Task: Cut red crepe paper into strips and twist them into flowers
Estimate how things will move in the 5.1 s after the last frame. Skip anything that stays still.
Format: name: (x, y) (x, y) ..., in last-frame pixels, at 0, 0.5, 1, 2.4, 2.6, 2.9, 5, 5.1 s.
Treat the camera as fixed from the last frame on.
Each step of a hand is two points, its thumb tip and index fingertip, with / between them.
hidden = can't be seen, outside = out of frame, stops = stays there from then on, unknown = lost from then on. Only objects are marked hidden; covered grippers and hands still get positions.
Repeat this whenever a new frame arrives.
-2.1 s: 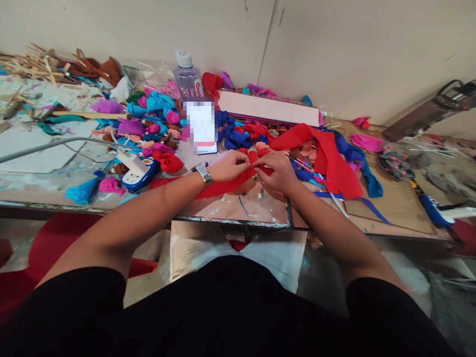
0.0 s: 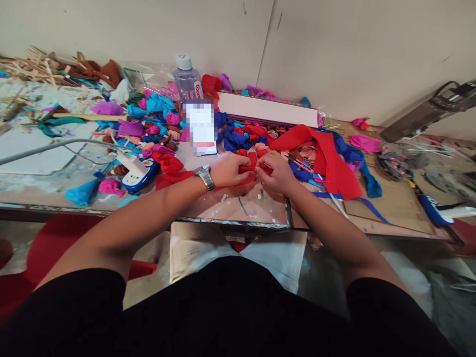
right hand: (255, 169)/(258, 171) (255, 168)/(257, 169) (254, 169)/(254, 170) (259, 168)/(259, 169) (260, 168)/(259, 171) (259, 171)/(259, 174) (255, 215)/(253, 198) (246, 192)/(245, 178)

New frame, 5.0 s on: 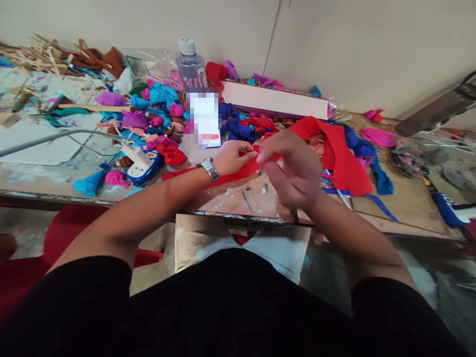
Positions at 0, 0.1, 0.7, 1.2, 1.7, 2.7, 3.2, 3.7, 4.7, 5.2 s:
right hand: (259, 210)/(258, 192) (250, 186)/(250, 172) (261, 162)/(260, 162) (260, 165)/(259, 165) (258, 162)/(256, 162) (258, 159)/(257, 160) (258, 159)/(257, 161) (257, 158)/(258, 160) (261, 158)/(262, 160) (258, 160)/(257, 161)

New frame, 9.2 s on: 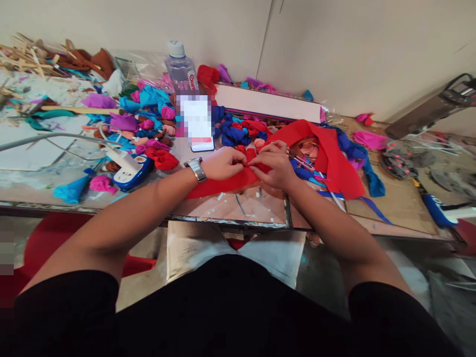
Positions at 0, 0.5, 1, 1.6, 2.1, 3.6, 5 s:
left hand: (240, 169)/(241, 172) (245, 164)/(240, 169) (249, 165)/(242, 169) (249, 164)/(243, 168) (249, 164)/(248, 165) (248, 168)/(244, 173) (248, 167)/(242, 171)

